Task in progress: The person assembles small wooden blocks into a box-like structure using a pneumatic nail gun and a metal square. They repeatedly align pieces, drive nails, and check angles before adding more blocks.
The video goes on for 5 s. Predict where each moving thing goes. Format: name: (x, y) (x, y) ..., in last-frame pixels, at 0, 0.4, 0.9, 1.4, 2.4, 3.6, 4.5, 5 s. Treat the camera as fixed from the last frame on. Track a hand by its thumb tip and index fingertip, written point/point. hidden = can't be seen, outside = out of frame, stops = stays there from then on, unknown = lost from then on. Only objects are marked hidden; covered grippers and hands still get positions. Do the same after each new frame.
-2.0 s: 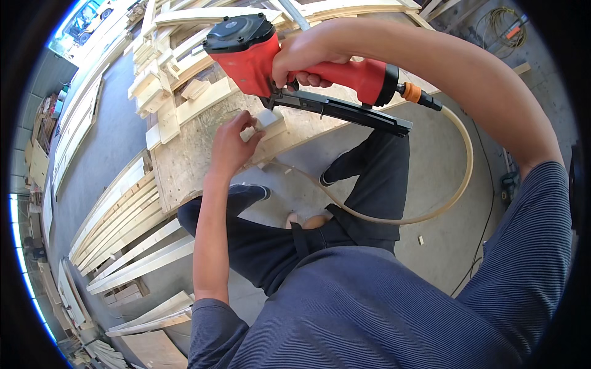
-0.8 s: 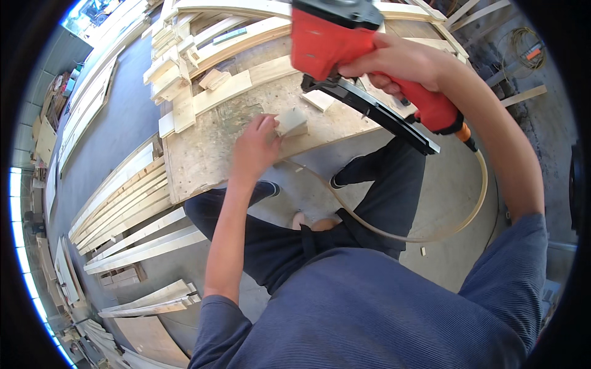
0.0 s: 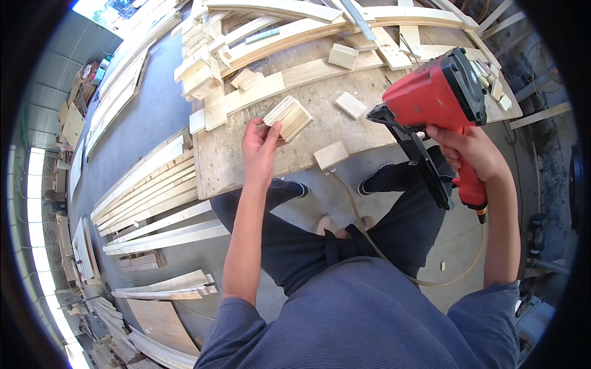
red pneumatic nail gun: (439, 125) (439, 129) (440, 139) (449, 80) (453, 74) stops
nailed wooden block assembly: (288, 118) (292, 122) (294, 123) (293, 130) (293, 130) (316, 132) (313, 143) (313, 148)
small wooden block: (331, 155) (331, 155) (331, 155) (331, 155) (323, 154) (338, 116) stops
left hand: (277, 123)/(274, 118) (299, 136)/(282, 117) (303, 142)/(282, 120) (326, 165)/(314, 143) (318, 168)/(318, 156) (304, 141)/(296, 135) (299, 125)/(300, 127) (305, 139)/(298, 133)
right hand: (428, 127)/(433, 139) (428, 133)/(440, 148) (430, 138)/(438, 148) (432, 80)/(437, 73) (454, 79)/(455, 63) (318, 138)/(320, 136) (309, 136)/(324, 150) (311, 143)/(318, 153)

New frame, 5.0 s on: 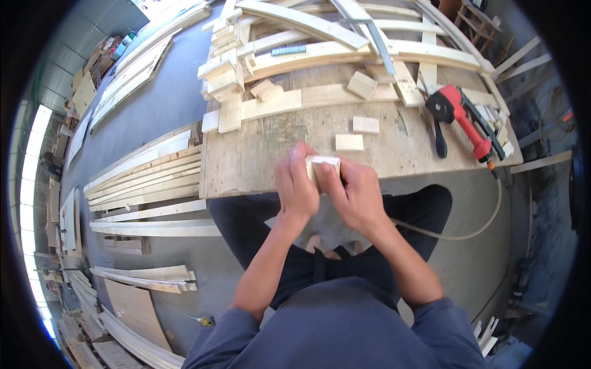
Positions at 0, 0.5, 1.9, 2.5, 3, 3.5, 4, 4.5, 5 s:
nailed wooden block assembly: (322, 171) (328, 181) (294, 151) (302, 157) (309, 167) (308, 162) (311, 161) (313, 157) (313, 156)
metal try square: (377, 40) (377, 40) (372, 30) (354, 161) (338, 179) (337, 165) (343, 157) (339, 145) (333, 141)
left hand: (316, 160)/(310, 153) (317, 160)/(316, 170) (282, 155)/(289, 153) (299, 163)/(290, 140) (319, 155)/(309, 141) (321, 182)/(300, 143) (325, 170)/(304, 139) (307, 148)/(303, 142) (308, 146)/(300, 139)
right hand: (322, 166)/(326, 175) (327, 173)/(330, 180) (400, 72)/(391, 73) (406, 217)/(402, 227) (381, 232)/(380, 218) (397, 187)/(398, 186) (401, 166)/(404, 165) (387, 137)/(388, 133) (350, 139)/(350, 135)

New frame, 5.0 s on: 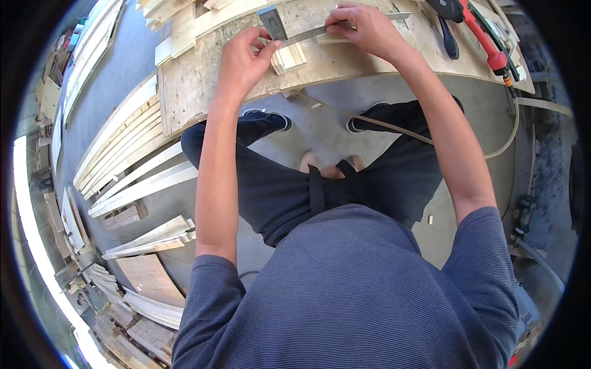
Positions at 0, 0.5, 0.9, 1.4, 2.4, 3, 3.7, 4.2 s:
metal try square: (311, 33) (308, 33) (309, 34) (309, 35) (313, 48) stops
left hand: (279, 44)/(268, 39) (277, 42)/(266, 39) (279, 43)/(268, 38) (279, 43)/(268, 39) (280, 59)/(265, 56) (276, 56)/(266, 50) (277, 58)/(270, 51) (278, 58)/(270, 52)
right hand: (333, 32)/(333, 28) (333, 31)/(330, 26) (333, 34)/(332, 30) (332, 34)/(332, 29) (338, 44)/(337, 40) (337, 49)/(336, 45) (339, 49)/(338, 45) (336, 45)/(336, 39)

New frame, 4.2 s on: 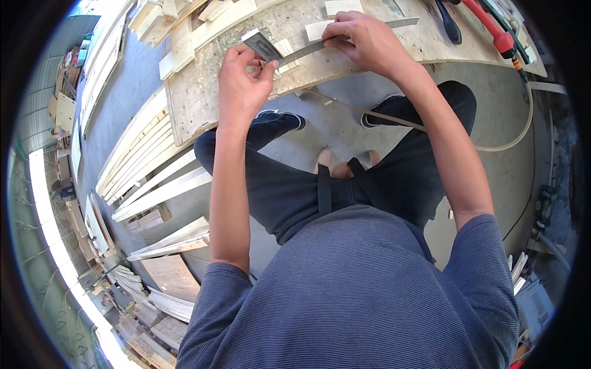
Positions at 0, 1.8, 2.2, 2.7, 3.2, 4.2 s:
nailed wooden block assembly: (283, 55) (280, 68) (271, 82) (275, 86) (287, 72) (285, 71)
metal try square: (307, 49) (316, 28) (286, 57) (293, 66) (297, 70) (296, 72)
left hand: (274, 62)/(267, 58) (279, 79)/(261, 77) (295, 88)/(275, 62) (278, 102)/(276, 66) (279, 105)/(273, 70) (273, 99)/(270, 76)
right hand: (331, 42)/(330, 37) (338, 53)/(341, 50) (320, 66)/(314, 46) (320, 73)/(316, 55) (325, 78)/(318, 60) (322, 80)/(314, 64)

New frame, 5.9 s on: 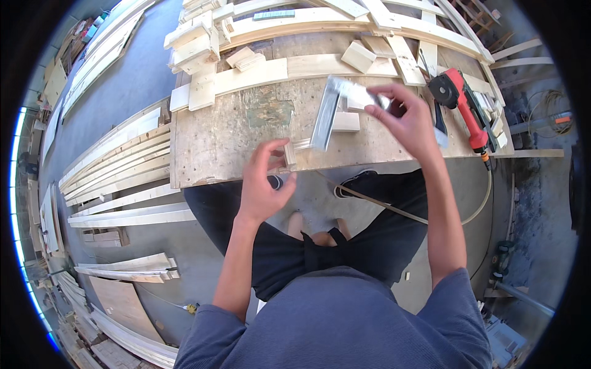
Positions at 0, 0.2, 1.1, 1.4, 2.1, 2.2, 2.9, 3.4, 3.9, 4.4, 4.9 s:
nailed wooden block assembly: (298, 152) (298, 147) (295, 144) (314, 142) (317, 153) (315, 155) (307, 136) (310, 140) (305, 137) stops
small wooden block: (345, 122) (345, 122) (345, 122) (345, 122) (345, 122) (345, 122) (343, 119) (336, 125) (330, 131) stops
metal try square: (358, 94) (351, 62) (321, 60) stops
left hand: (292, 170)/(287, 142) (294, 165)/(284, 139) (290, 152)/(278, 135) (313, 164)/(297, 126) (317, 177)/(302, 134) (317, 178)/(301, 136) (308, 156)/(289, 116) (299, 157)/(301, 120) (291, 143)/(306, 116) (307, 156)/(309, 119) (306, 154)/(302, 121)
right hand: (367, 111)/(370, 93) (353, 75)/(353, 59) (329, 147)/(328, 119) (323, 161)/(327, 124) (322, 156)/(320, 145) (322, 157)/(319, 147) (351, 134)/(350, 113) (346, 130)/(346, 124) (333, 142)/(336, 134) (329, 146)/(332, 137) (327, 147)/(331, 136)

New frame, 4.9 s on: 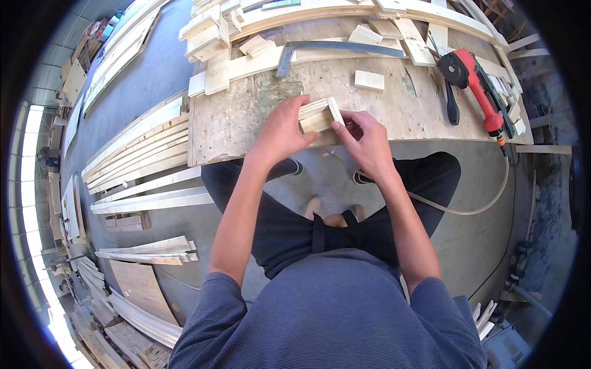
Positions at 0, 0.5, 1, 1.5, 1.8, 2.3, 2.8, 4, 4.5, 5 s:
nailed wooden block assembly: (315, 116) (324, 103) (336, 114) (340, 113) (340, 114) (333, 109) (330, 127) (312, 123) stops
small wooden block: (335, 112) (340, 91) (353, 108) (359, 108) (359, 109) (347, 106) (333, 112) (316, 111) stops
left hand: (316, 133)/(311, 101) (342, 111)/(320, 92) (337, 123)/(332, 95) (343, 126)/(339, 100) (343, 126)/(339, 100) (332, 113)/(337, 92) (317, 114)/(325, 97) (317, 139)/(314, 96) (311, 134)/(295, 102) (322, 125)/(302, 102)
right hand: (335, 124)/(340, 115) (341, 109)/(343, 88) (358, 124)/(349, 105) (365, 125)/(356, 106) (365, 127)/(356, 107) (353, 123)/(348, 102) (343, 135)/(334, 108) (328, 139)/(319, 110) (331, 136)/(319, 110) (335, 130)/(320, 106)

